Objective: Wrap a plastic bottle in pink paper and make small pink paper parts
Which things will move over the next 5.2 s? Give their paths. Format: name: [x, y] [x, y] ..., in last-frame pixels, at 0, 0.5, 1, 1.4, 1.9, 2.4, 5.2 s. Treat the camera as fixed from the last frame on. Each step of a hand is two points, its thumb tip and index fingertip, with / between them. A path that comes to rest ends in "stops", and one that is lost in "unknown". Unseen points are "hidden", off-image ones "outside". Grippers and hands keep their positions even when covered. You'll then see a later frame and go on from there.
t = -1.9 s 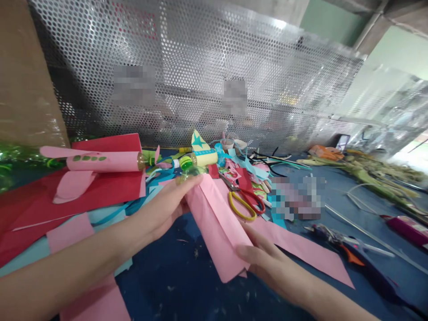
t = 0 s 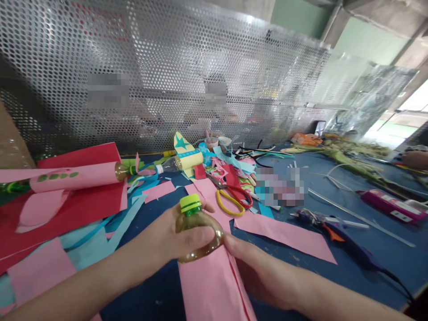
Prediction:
green bottle wrapped in pink paper: [209, 276] [211, 257] [201, 243] [205, 238] [196, 204] [214, 229] [227, 244]
left hand: [218, 226]/[217, 224] [192, 186]/[196, 189] [184, 176]/[187, 177] [194, 195]/[192, 174] [176, 172]/[189, 173] [164, 167]/[168, 169] [232, 221]/[229, 229]
right hand: [219, 237]/[190, 230] [229, 220]/[186, 269] [221, 243]/[195, 234] [221, 248]/[200, 226] [217, 240]/[220, 201] [253, 238]/[239, 200] unknown

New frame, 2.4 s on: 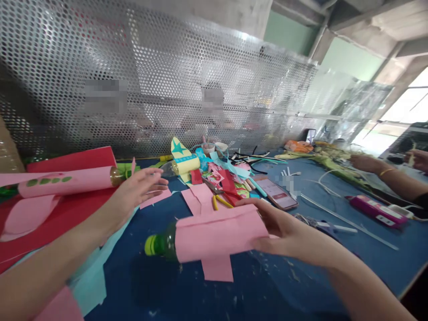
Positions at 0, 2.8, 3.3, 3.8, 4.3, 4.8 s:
green bottle wrapped in pink paper: [211, 235] [224, 251] stops
dark blue hot glue gun: [322, 228] hidden hidden [288, 289] [294, 284] [302, 282]
left hand: [162, 172]/[165, 174] [228, 227]/[225, 236] [226, 227]/[226, 236] [227, 230]/[226, 239] stops

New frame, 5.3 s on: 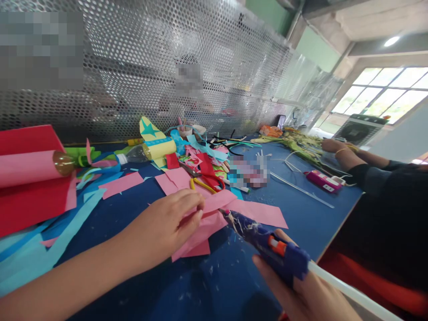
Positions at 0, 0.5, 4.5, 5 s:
green bottle wrapped in pink paper: [201, 230] [202, 228] [189, 234] [186, 231]
left hand: [202, 210]/[202, 218] [200, 209]/[203, 216] [188, 225]/[195, 225] [187, 224]/[193, 227]
right hand: [263, 257]/[253, 247] [268, 262]/[260, 252] unknown

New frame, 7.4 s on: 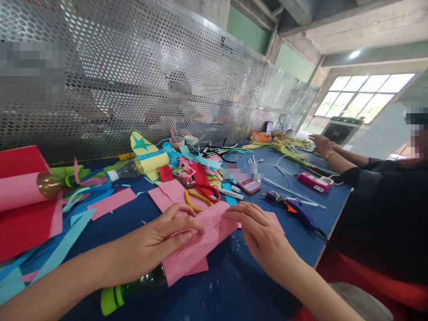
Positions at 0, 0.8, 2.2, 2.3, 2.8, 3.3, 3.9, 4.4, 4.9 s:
green bottle wrapped in pink paper: [182, 251] [180, 258] [182, 254] [182, 253] [183, 256] [183, 256] [182, 254] [184, 253] [170, 202]
left hand: [194, 233]/[205, 239] [177, 253]/[203, 227] unknown
right hand: [241, 220]/[222, 218] [208, 249]/[181, 246] [241, 220]/[224, 218] [241, 219]/[225, 218] [222, 222]/[214, 195] [220, 221]/[212, 197] [229, 210]/[220, 194] [225, 209]/[214, 196] [205, 195]/[191, 183]

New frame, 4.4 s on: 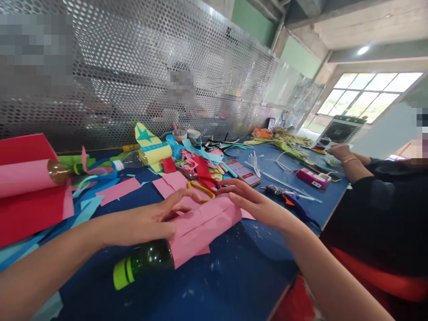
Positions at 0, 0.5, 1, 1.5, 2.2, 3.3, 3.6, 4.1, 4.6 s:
green bottle wrapped in pink paper: [187, 235] [175, 189] [158, 186] [165, 200] [167, 213] [184, 193] [184, 197] [184, 197] [192, 187]
right hand: [227, 197]/[216, 185] [209, 182]/[194, 172] [171, 228]/[177, 178] [177, 227]/[168, 189] [257, 158]/[255, 130] [193, 165]/[190, 169] [189, 171]/[191, 173] [190, 169]/[190, 170] [198, 162]/[195, 167]

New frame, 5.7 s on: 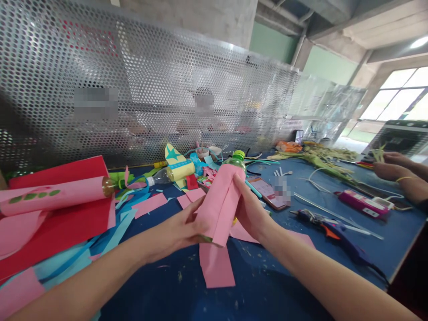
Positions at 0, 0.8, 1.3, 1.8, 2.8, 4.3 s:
green bottle wrapped in pink paper: [220, 202] [220, 200] [218, 200] [219, 198] [223, 191] [215, 204]
left hand: [215, 220]/[219, 196] [215, 243]/[221, 193] [207, 235]/[205, 186] [199, 216]/[195, 179] [199, 200]/[200, 187] [208, 234]/[207, 197]
right hand: [234, 173]/[223, 180] [219, 200]/[215, 185] [227, 194]/[222, 171] [224, 227]/[214, 192] [246, 165]/[223, 174] [241, 168]/[229, 172]

